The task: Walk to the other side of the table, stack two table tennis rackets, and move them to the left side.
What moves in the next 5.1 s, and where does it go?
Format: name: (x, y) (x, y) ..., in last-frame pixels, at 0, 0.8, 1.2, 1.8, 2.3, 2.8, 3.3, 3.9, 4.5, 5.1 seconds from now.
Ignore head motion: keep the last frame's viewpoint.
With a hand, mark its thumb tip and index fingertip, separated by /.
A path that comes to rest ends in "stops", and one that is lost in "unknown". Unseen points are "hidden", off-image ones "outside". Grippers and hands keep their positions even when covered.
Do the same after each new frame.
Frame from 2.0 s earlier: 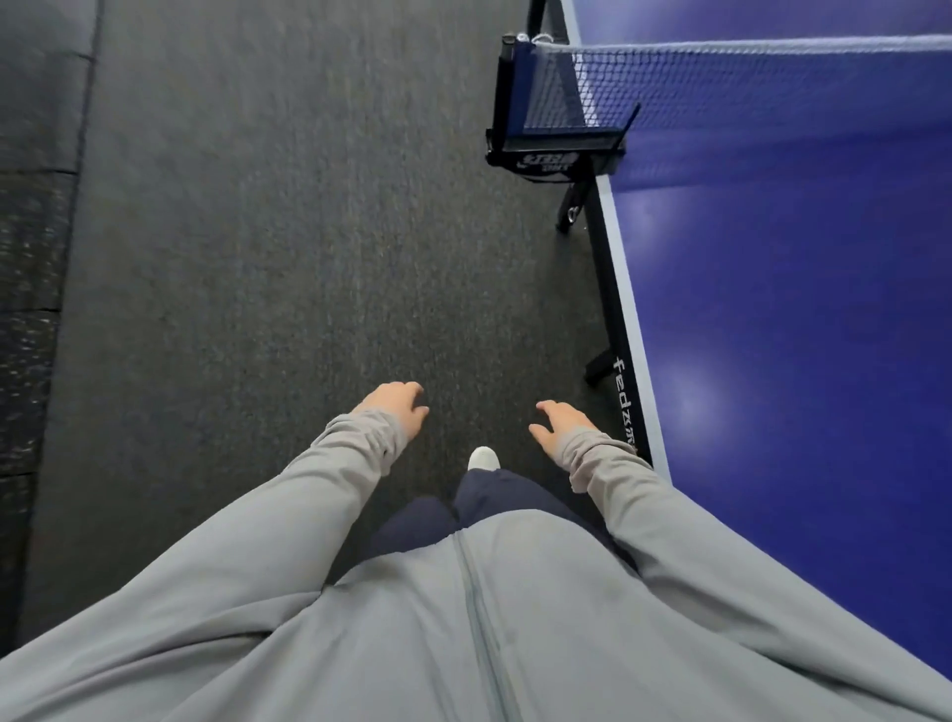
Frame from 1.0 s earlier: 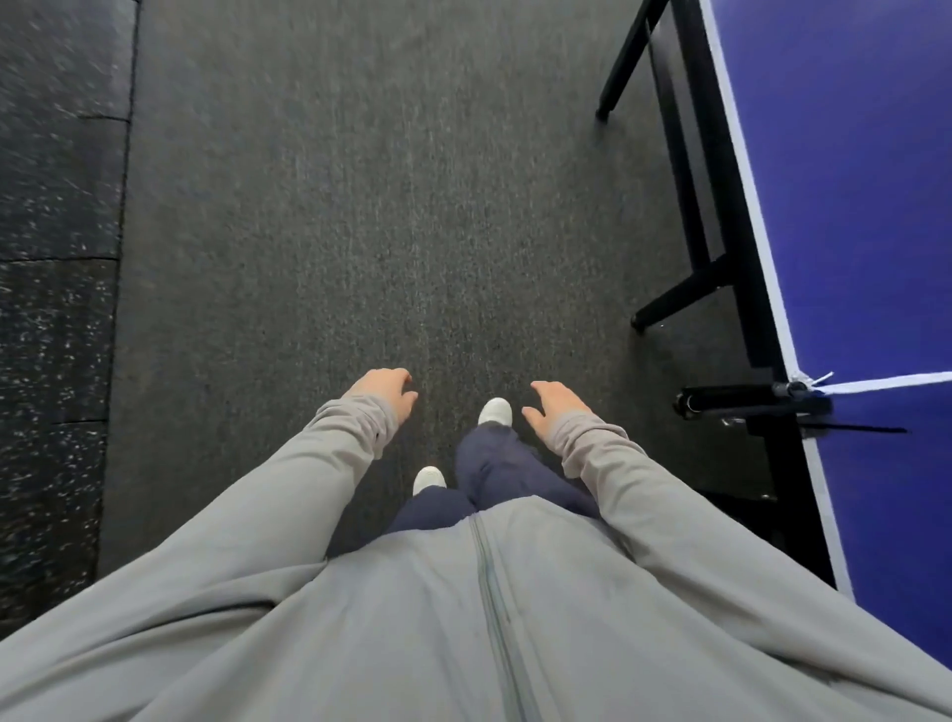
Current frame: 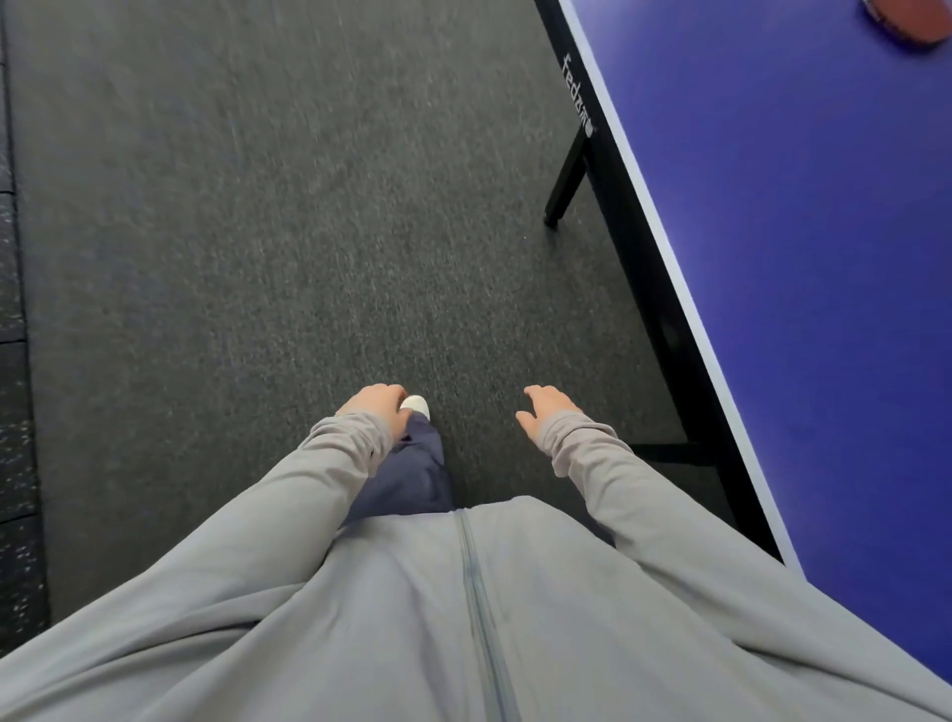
left hand: (405, 404)/(397, 397) (415, 150)/(409, 153) (437, 70)/(433, 80) outside outside outside outside outside outside outside
right hand: (520, 410)/(529, 389) (498, 169)/(509, 169) (512, 102)/(523, 108) outside outside outside outside outside outside outside

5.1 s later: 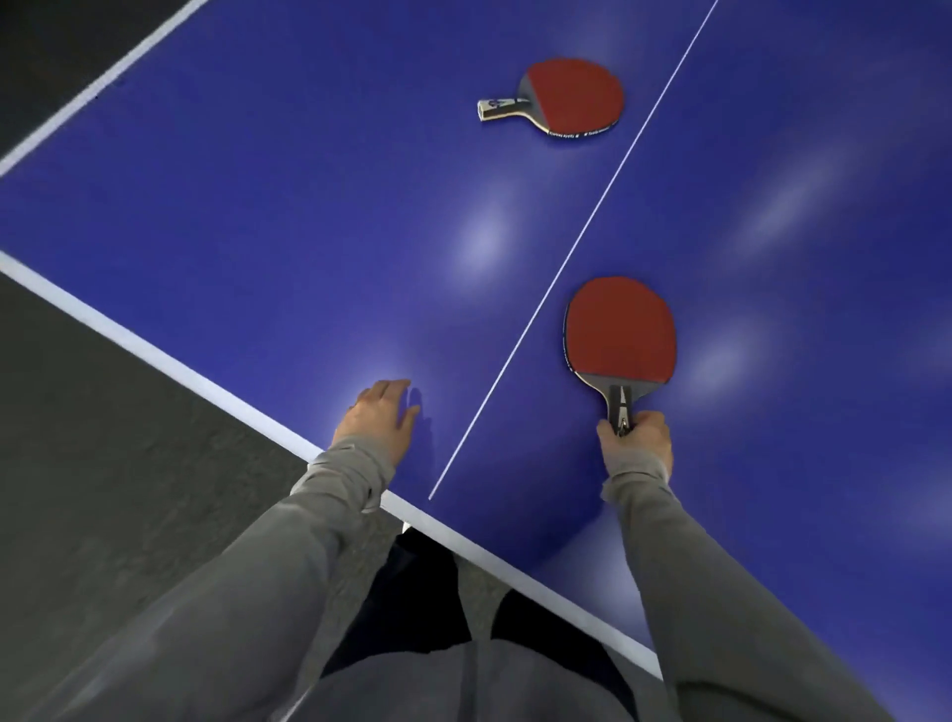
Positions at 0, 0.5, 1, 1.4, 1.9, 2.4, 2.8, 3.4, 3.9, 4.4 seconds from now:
red table tennis racket: (620, 342) (641, 306) (666, 257) (674, 248) (679, 259) (616, 304) (553, 298) (513, 302) (512, 303) (492, 299)
red table tennis racket: (564, 100) (564, 100) (564, 100) (560, 114) (544, 177) (495, 302) (476, 301) (454, 301) (452, 296) hidden
left hand: (410, 404)/(401, 379) (452, 251)/(435, 213) (517, 127)/(496, 81) (520, 133)/(512, 119) (524, 222)/(503, 207) (495, 366)/(470, 359) (479, 379)/(491, 369) (483, 375)/(495, 367) (525, 389)/(485, 366) (469, 382)/(456, 362)
right hand: (600, 420)/(628, 424) (612, 377)/(639, 386) (629, 324)/(657, 329) (636, 314)/(666, 316) (638, 321)/(665, 332) (579, 379)/(607, 390) (524, 377)/(552, 380) (483, 383)/(512, 379) (536, 405)/(563, 393) (561, 443)/(587, 428)

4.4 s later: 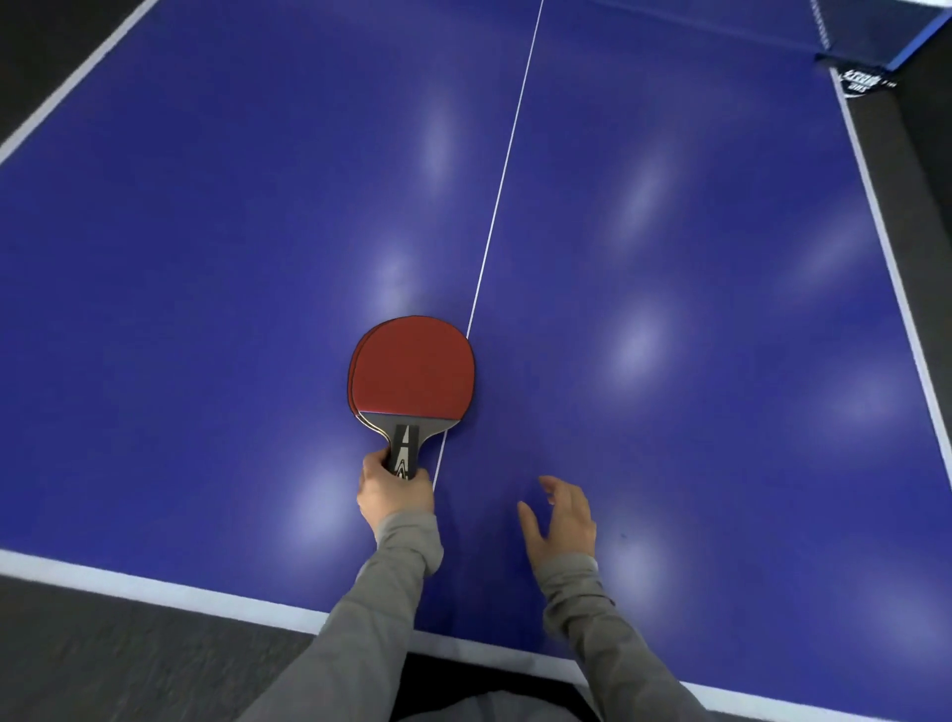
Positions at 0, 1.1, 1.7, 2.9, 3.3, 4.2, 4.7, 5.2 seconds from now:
red table tennis racket: (412, 380) (653, 583) outside outside outside outside outside outside
left hand: (413, 472)/(394, 454) (628, 709)/(602, 671) outside outside outside outside outside outside
right hand: (522, 503)/(541, 477) outside/(748, 694) outside outside outside outside outside outside

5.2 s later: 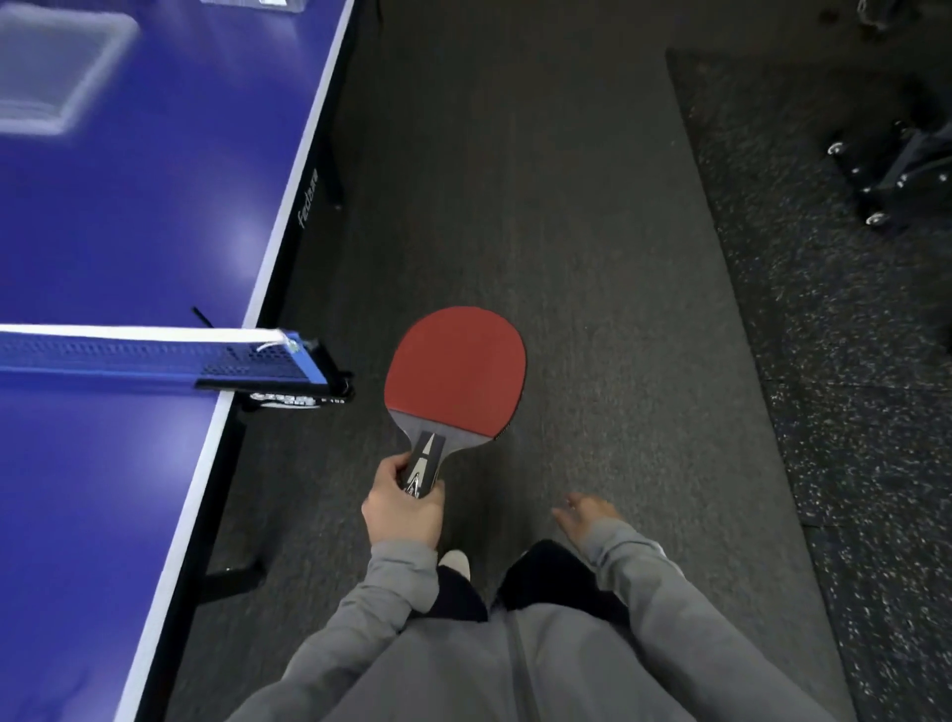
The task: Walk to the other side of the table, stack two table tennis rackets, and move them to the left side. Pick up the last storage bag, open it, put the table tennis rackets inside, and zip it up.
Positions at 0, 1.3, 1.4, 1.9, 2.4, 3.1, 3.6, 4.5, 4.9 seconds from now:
red table tennis racket: (454, 383) (175, 246) (149, 262) (112, 327) (124, 334) (104, 337) stops
left hand: (438, 478)/(412, 456) (242, 256)/(223, 268) (220, 266)/(201, 279) (184, 313)/(169, 327) (201, 313)/(183, 340) (217, 200)/(177, 209) (257, 83)/(223, 78) outside outside
right hand: (554, 509)/(565, 496) (347, 201)/(345, 201) (321, 195)/(317, 194) (235, 202)/(211, 194) (226, 213)/(201, 207) (254, 166)/(234, 155) (326, 72)/(313, 58) outside outside

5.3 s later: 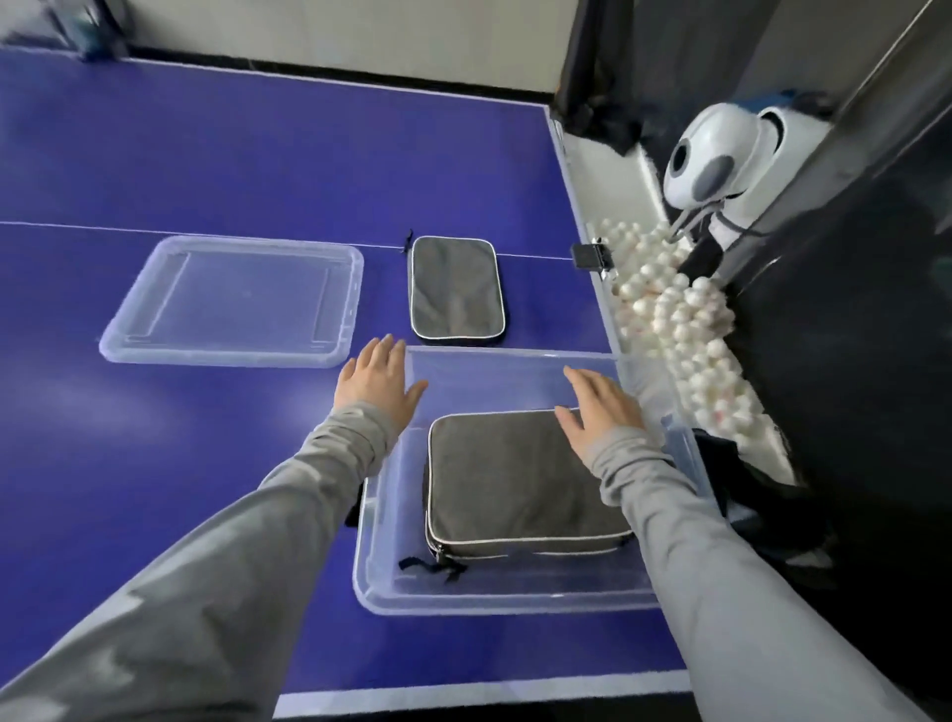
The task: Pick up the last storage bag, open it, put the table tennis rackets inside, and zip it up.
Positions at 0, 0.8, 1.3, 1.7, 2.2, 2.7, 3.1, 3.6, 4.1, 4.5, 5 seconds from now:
gray zippered racket bag: (455, 289) (455, 289) (455, 289) (454, 285) (464, 257) (468, 355) (352, 476) outside outside outside outside
left hand: (421, 376)/(394, 334) (427, 362)/(398, 352) (435, 357)/(400, 358) (435, 362)/(401, 359) (424, 353)/(399, 352) (357, 323)/(367, 327) (251, 454)/(217, 440) outside outside outside outside
right hand: (560, 404)/(570, 364) (505, 318)/(519, 309) (480, 316)/(516, 308) (479, 312)/(508, 297) (495, 265)/(523, 253) (534, 402)/(559, 363) (451, 534)/(468, 478) (57, 561)/(29, 535) outside outside outside

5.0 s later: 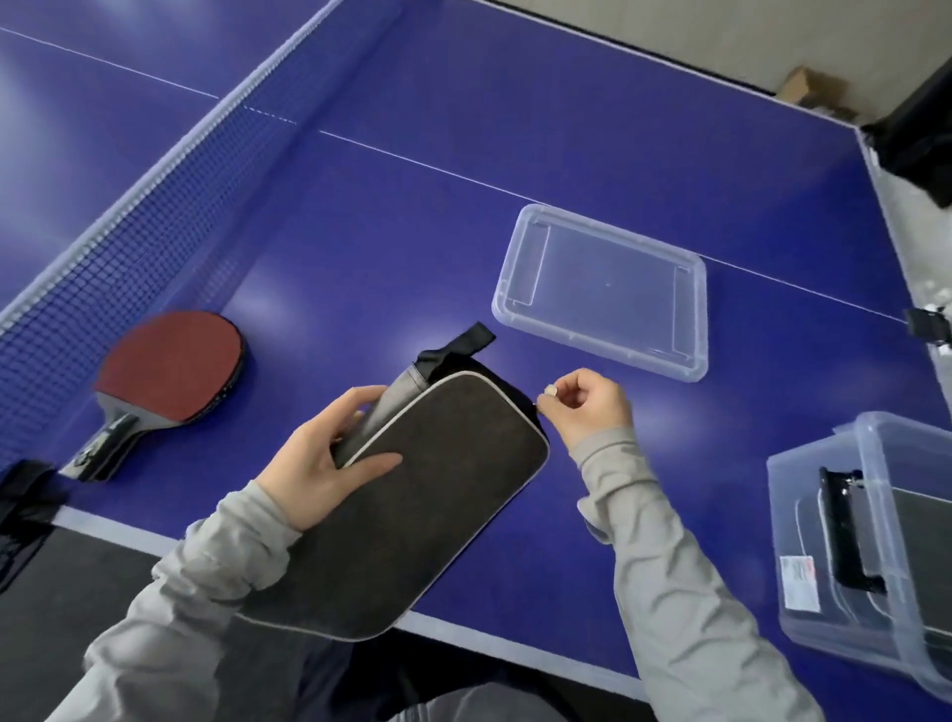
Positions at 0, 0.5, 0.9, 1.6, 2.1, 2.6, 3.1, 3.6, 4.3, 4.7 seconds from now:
gray zippered racket bag: (405, 503) (316, 431) (329, 402) (356, 378) (355, 381) (404, 447) (458, 432) (431, 451) (421, 460) (421, 457)
left hand: (409, 460)/(399, 398) (282, 356)/(283, 318) (273, 326)/(269, 317) (292, 342)/(256, 345) (299, 362)/(262, 372) (347, 379)/(354, 374) (476, 437)/(465, 383) (436, 445)/(444, 399) (299, 428)/(300, 405) (375, 485)/(371, 410)
right hand: (539, 395)/(552, 401) (487, 395)/(479, 391) (454, 435)/(444, 434) (422, 503)/(425, 509) (359, 496)/(370, 502) (508, 455)/(487, 446) (467, 475)/(476, 449) (441, 478)/(450, 445) (565, 528)/(562, 514) (484, 506)/(502, 457)

